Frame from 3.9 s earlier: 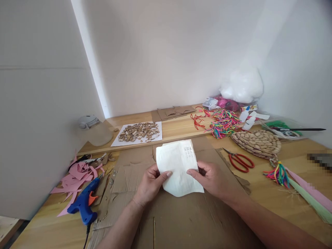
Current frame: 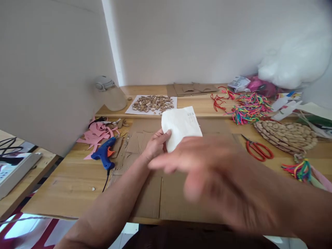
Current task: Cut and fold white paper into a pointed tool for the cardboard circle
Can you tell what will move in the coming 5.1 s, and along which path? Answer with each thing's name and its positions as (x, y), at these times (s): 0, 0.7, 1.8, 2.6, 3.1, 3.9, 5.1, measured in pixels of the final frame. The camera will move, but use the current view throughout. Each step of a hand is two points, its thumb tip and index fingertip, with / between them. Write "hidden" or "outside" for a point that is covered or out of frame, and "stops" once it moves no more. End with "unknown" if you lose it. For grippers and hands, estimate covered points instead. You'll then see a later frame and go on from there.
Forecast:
white paper sheet with small markings: (182, 127) (191, 133) (190, 136) (189, 138) (189, 141) (190, 152) (188, 136)
left hand: (172, 130)/(173, 128) (172, 130)/(164, 121) (182, 142)/(178, 128) (180, 138)/(176, 131) (181, 139)/(178, 138) (176, 138)/(178, 140) (181, 139)/(179, 137)
right hand: (195, 164)/(180, 163) (206, 130)/(208, 122) (204, 134)/(210, 129) (201, 137)/(201, 134) (199, 141)/(196, 136) (203, 142)/(197, 142) (199, 139)/(196, 140)

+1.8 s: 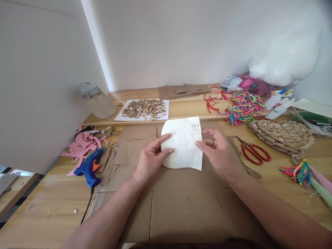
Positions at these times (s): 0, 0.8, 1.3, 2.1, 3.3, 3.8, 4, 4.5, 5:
white paper sheet with small markings: (182, 143) (181, 145) (182, 149) (183, 162) (180, 143) (181, 145) (178, 150) (180, 153) (183, 157)
left hand: (173, 150)/(169, 135) (171, 147)/(167, 139) (172, 148)/(170, 146) (166, 147)/(168, 149) (172, 148)/(171, 144) (172, 148)/(164, 132) (165, 142)/(162, 132) (169, 146)/(166, 136) (171, 151)/(172, 144)
right hand: (196, 141)/(203, 135) (194, 144)/(194, 141) (191, 148)/(189, 143) (195, 150)/(190, 150) (191, 147)/(189, 147) (191, 147)/(190, 147) (190, 150)/(187, 148) (189, 150)/(186, 149) (191, 150)/(188, 150)

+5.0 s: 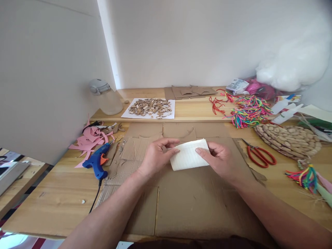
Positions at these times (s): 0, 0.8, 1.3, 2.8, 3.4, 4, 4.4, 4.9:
white paper sheet with small markings: (190, 155) (193, 152) (187, 149) (187, 148) (197, 133) (203, 131) (203, 131) (209, 127)
left hand: (179, 149)/(179, 142) (185, 152)/(182, 158) (181, 148)/(176, 156) (182, 148)/(180, 148) (171, 140)/(178, 135) (207, 146)/(202, 144) (208, 144)/(202, 145) (195, 141)/(186, 136)
right hand: (198, 149)/(195, 149) (192, 154)/(189, 145) (196, 148)/(197, 153) (196, 147)/(198, 155) (201, 143)/(201, 149) (208, 142)/(203, 149) (211, 143)/(206, 148) (216, 137)/(214, 141)

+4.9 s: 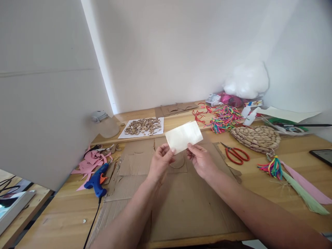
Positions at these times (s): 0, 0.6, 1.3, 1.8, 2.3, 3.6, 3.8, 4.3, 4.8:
white paper sheet with small markings: (184, 137) (171, 139) (182, 136) (173, 144) (177, 142) (177, 153) (176, 154) (177, 158) (175, 163)
left hand: (173, 149)/(169, 146) (176, 153)/(172, 148) (178, 154)/(175, 150) (179, 155)/(175, 150) (179, 155)/(175, 151) (173, 154)/(175, 151) (173, 155)/(174, 152) (174, 157)/(175, 154) (169, 157)/(170, 158)
right hand: (189, 144)/(191, 147) (205, 130)/(205, 133) (189, 142)/(192, 146) (185, 148)/(188, 151) (183, 148)/(186, 151) (183, 155)/(181, 156) (181, 155)/(180, 158) (180, 156)/(178, 155) (182, 158)/(180, 158)

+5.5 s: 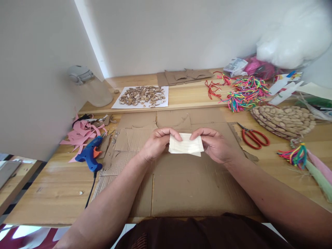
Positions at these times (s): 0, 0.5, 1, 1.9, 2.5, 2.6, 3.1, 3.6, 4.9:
white paper sheet with small markings: (186, 144) (186, 144) (186, 144) (186, 136) (177, 123) (178, 123) (178, 124) (185, 122) (179, 128)
left hand: (176, 139)/(180, 140) (176, 139)/(179, 139) (175, 139)/(179, 139) (181, 138)/(182, 132) (176, 128)/(174, 126) (176, 128)/(174, 126) (176, 127)/(174, 126) (179, 130)/(169, 123) (186, 139)/(185, 134)
right hand: (196, 139)/(193, 139) (194, 138)/(193, 139) (195, 139)/(193, 138) (198, 136)/(194, 132) (196, 132)/(199, 127) (194, 132)/(200, 127) (197, 130)/(196, 126) (193, 131)/(195, 125) (190, 137)/(189, 131)

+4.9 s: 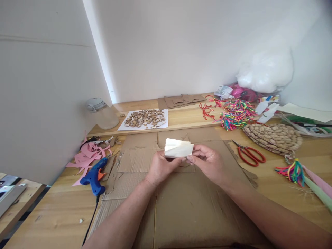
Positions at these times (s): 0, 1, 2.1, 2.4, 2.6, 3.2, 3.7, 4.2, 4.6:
white paper sheet with small markings: (178, 148) (180, 146) (179, 150) (181, 151) (182, 152) (184, 154) (185, 154) (179, 146) (181, 144)
left hand: (185, 158)/(184, 153) (180, 153)/(171, 153) (177, 149)/(175, 148) (179, 151)/(177, 150) (181, 152)/(178, 150) (180, 151)/(178, 151) (180, 151)/(178, 150) (187, 156)/(184, 150) (188, 158)/(184, 154)
right hand: (188, 156)/(187, 150) (191, 152)/(192, 146) (191, 154)/(189, 148) (192, 151)/(190, 150) (194, 150)/(191, 151) (194, 151)/(193, 156) (196, 148)/(197, 154) (191, 151)/(191, 155) (192, 152)/(194, 157)

